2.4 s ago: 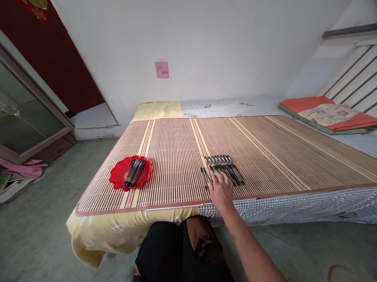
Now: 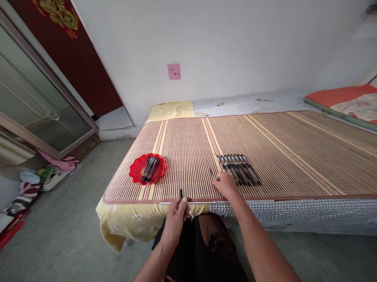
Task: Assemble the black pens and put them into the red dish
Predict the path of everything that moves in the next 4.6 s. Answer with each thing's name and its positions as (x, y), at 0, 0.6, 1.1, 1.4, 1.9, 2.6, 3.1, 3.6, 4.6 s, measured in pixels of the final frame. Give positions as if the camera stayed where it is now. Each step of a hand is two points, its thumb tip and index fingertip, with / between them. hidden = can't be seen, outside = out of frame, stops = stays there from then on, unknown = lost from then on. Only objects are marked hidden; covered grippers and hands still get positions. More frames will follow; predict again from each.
black pen barrel: (181, 197) (182, 200) (189, 204) (190, 202) (196, 207) (198, 208) (200, 208) (200, 209) (203, 206)
thin pen refill: (213, 175) (196, 189) (205, 196) (220, 186) (221, 187) (217, 191) hidden hidden hidden
left hand: (188, 197)/(191, 204) (197, 204)/(197, 209) (202, 208)/(202, 217) (192, 200)/(201, 197) (198, 206)/(206, 202) (200, 209)/(207, 207) (202, 208)/(208, 214) (201, 207)/(205, 216) (205, 209)/(204, 217)
right hand: (214, 181)/(214, 183) (199, 182)/(197, 186) (209, 178)/(204, 179) (233, 170)/(228, 171) (236, 173)/(231, 171) (227, 178)/(219, 174) (205, 192)/(194, 191) (200, 195)/(196, 200) (204, 190)/(200, 187)

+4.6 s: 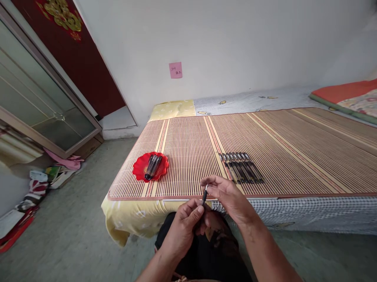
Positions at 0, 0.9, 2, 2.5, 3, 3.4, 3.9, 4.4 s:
black pen barrel: (204, 200) (204, 200) (194, 197) (189, 194) (190, 197) (189, 200) (196, 205) (193, 210)
clear and black pen cap: (220, 156) (220, 156) (220, 156) (218, 155) (205, 169) (202, 175) (207, 181) (195, 201)
left hand: (206, 205)/(206, 212) (206, 205)/(207, 213) (197, 202)/(193, 205) (193, 199)/(190, 204) (192, 201)/(188, 206) (190, 204)/(188, 209) (197, 210)/(192, 213) (196, 213)/(194, 215)
right hand: (206, 186)/(202, 184) (206, 187)/(201, 189) (199, 182)/(196, 183) (211, 162)/(216, 158) (211, 170)/(211, 169) (202, 177)/(200, 176) (208, 179)/(207, 171) (195, 199)/(194, 191)

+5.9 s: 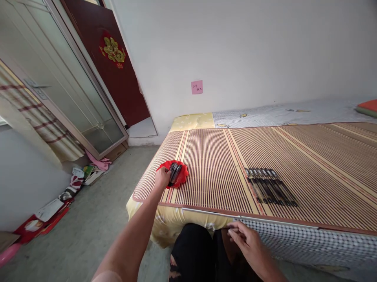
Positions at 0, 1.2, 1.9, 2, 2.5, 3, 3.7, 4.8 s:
black pen barrel: (255, 192) (255, 192) (255, 192) (246, 182) (238, 183) (254, 184) hidden hidden
thin pen refill: hidden (250, 189) (238, 182) (238, 182) (228, 185) (225, 188) (237, 209) (273, 211)
left hand: (172, 169)/(169, 172) (209, 232)/(207, 241) (208, 232)/(206, 242) (208, 232)/(206, 242) (210, 229)/(207, 240) (230, 190)/(232, 190) (239, 219)/(238, 221) (241, 233)/(244, 232)
right hand: (228, 228)/(225, 229) (253, 195)/(251, 190) (244, 190)/(242, 188) (239, 190)/(237, 189) (233, 191)/(231, 189) (226, 193)/(227, 195) (236, 200)/(233, 202) (304, 199)/(294, 193)

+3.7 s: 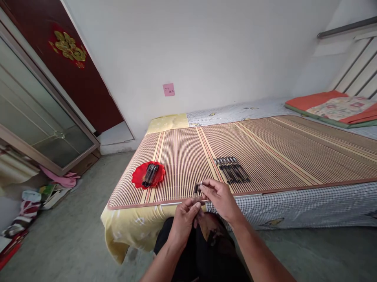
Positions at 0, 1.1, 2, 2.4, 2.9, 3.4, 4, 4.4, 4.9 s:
black pen barrel: (196, 192) (209, 210) (219, 212) (219, 199) (203, 208) (208, 203) (206, 196) stops
thin pen refill: (200, 193) (220, 186) (225, 188) hidden hidden hidden hidden hidden hidden
left hand: (202, 201)/(205, 203) (204, 212)/(209, 211) (206, 214)/(211, 213) (203, 209)/(211, 213) (199, 205)/(204, 216) (205, 208)/(208, 218) stops
right hand: (199, 185)/(198, 188) (237, 173)/(233, 170) (232, 175)/(226, 172) (207, 188)/(201, 189) (199, 200)/(198, 205) (202, 196)/(204, 201) (204, 193)/(199, 197) (203, 195)/(201, 197) (203, 194)/(204, 200)

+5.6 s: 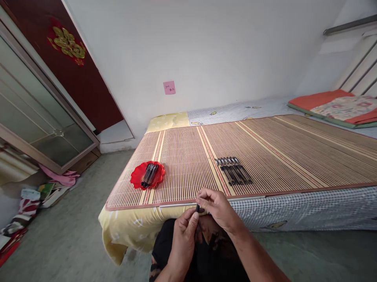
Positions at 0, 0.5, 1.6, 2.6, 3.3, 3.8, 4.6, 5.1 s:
black pen barrel: (197, 209) (181, 222) (178, 221) (183, 223) (149, 201) (149, 173) hidden hidden
clear and black pen cap: (216, 161) (215, 162) (198, 190) (187, 212) (153, 191) (151, 167) hidden hidden
left hand: (200, 211)/(203, 218) (181, 221)/(185, 228) (178, 221)/(183, 227) (187, 225)/(184, 221) (154, 198)/(150, 200) (148, 170)/(146, 171) (136, 188)/(137, 187) (140, 186)/(145, 181)
right hand: (194, 198)/(199, 204) (206, 174)/(210, 168) (195, 192)/(196, 193) (184, 212)/(188, 215) (199, 226)/(197, 223) stops

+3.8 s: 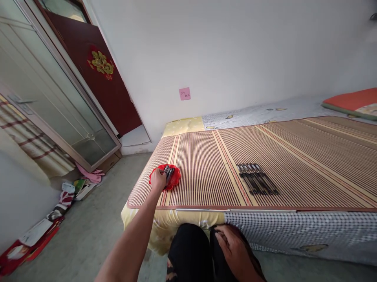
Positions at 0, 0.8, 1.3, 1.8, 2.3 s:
left hand: (166, 172)/(164, 173) (154, 188)/(156, 187) (158, 186)/(162, 183) (160, 184)/(163, 180) (199, 252)/(191, 264)

